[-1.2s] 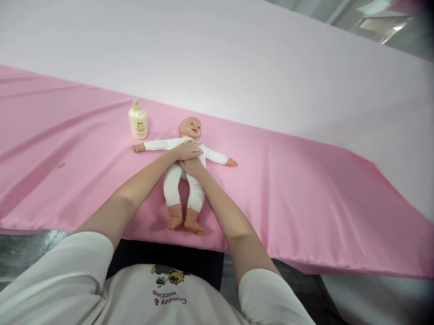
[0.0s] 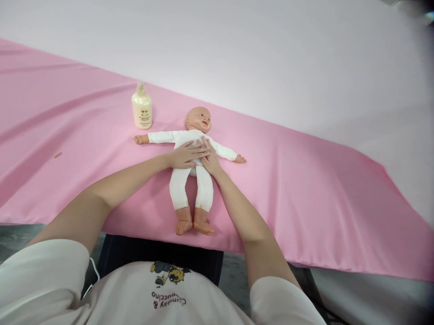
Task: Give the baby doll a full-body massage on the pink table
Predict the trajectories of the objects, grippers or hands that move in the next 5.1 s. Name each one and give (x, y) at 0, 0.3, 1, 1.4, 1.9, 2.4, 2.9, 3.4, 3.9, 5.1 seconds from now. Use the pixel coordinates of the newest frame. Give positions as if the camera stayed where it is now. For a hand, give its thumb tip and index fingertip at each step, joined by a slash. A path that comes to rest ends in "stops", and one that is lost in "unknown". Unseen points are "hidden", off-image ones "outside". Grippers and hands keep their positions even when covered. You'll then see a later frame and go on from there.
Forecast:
left hand: (198, 164)/(209, 155) (198, 160)/(209, 154) (195, 150)/(197, 138) (188, 140)/(188, 132) (187, 142)/(187, 132) (185, 140)/(184, 131) (178, 136)/(177, 132) (180, 136)/(179, 133) (183, 140)/(183, 132) (198, 154)/(205, 149)
right hand: (198, 151)/(197, 140) (200, 146)/(204, 136) (195, 151)/(196, 138) (202, 145)/(208, 138) (189, 155)/(186, 143) (208, 143)/(207, 160) (213, 145)/(212, 142) (208, 144)/(208, 138) (182, 165)/(174, 158) (187, 160)/(186, 146)

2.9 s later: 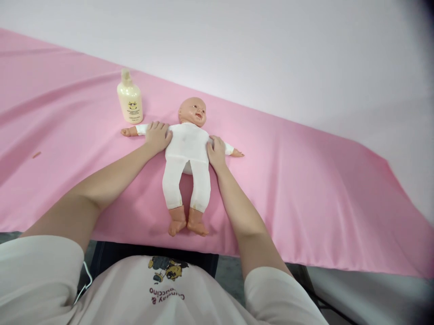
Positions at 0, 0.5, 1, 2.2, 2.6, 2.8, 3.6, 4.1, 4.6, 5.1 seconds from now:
left hand: (171, 131)/(171, 127) (173, 132)/(172, 128) (176, 136)/(178, 127) (192, 152)/(200, 146) (173, 133)/(175, 126) (167, 131)/(167, 126) (165, 139)/(161, 126) (173, 136)/(175, 135) (164, 130)/(157, 134) (171, 135)/(163, 143)
right hand: (210, 141)/(208, 137) (204, 140)/(205, 133) (174, 165)/(166, 157) (181, 157)/(180, 142) (207, 142)/(210, 135) (217, 143)/(216, 140) (228, 144)/(243, 138) (224, 138)/(229, 133) (217, 139)/(223, 131) (214, 141)/(227, 127)

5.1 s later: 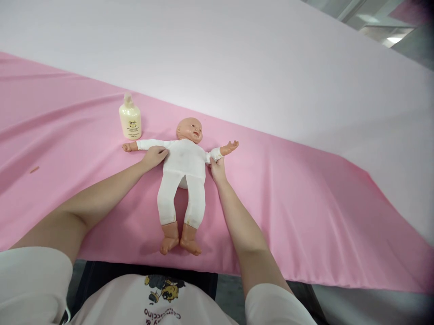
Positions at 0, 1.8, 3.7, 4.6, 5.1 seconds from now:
left hand: (169, 151)/(161, 157) (167, 145)/(154, 130) unknown
right hand: (208, 156)/(221, 143) (214, 154)/(223, 146) (208, 159)/(206, 148) unknown

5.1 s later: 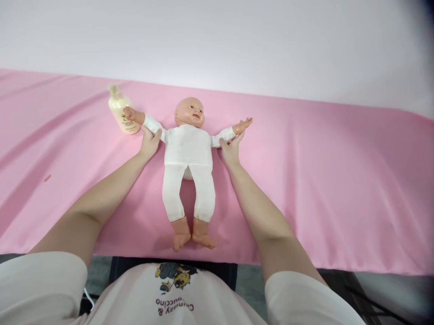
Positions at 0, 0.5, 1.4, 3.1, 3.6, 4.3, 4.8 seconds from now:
left hand: (161, 128)/(151, 122) (170, 136)/(171, 123) (163, 130)/(150, 120) (161, 131)/(158, 123) (168, 134)/(168, 125) (170, 138)/(174, 125) (166, 133)/(160, 121)
right hand: (220, 136)/(246, 121) (213, 142)/(212, 125) (219, 137)/(245, 120) unknown

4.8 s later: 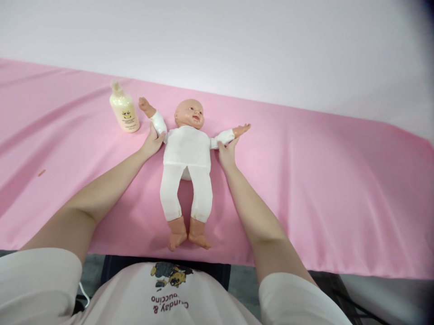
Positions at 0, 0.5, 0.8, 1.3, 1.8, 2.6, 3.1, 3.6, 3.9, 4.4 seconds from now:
left hand: (167, 132)/(160, 120) (169, 135)/(167, 120) (167, 139)/(174, 125) (168, 134)/(165, 114) (169, 134)/(165, 118) (164, 137)/(162, 125) (168, 140)/(172, 124) (170, 135)/(167, 120) (168, 135)/(165, 119) (165, 140)/(172, 133)

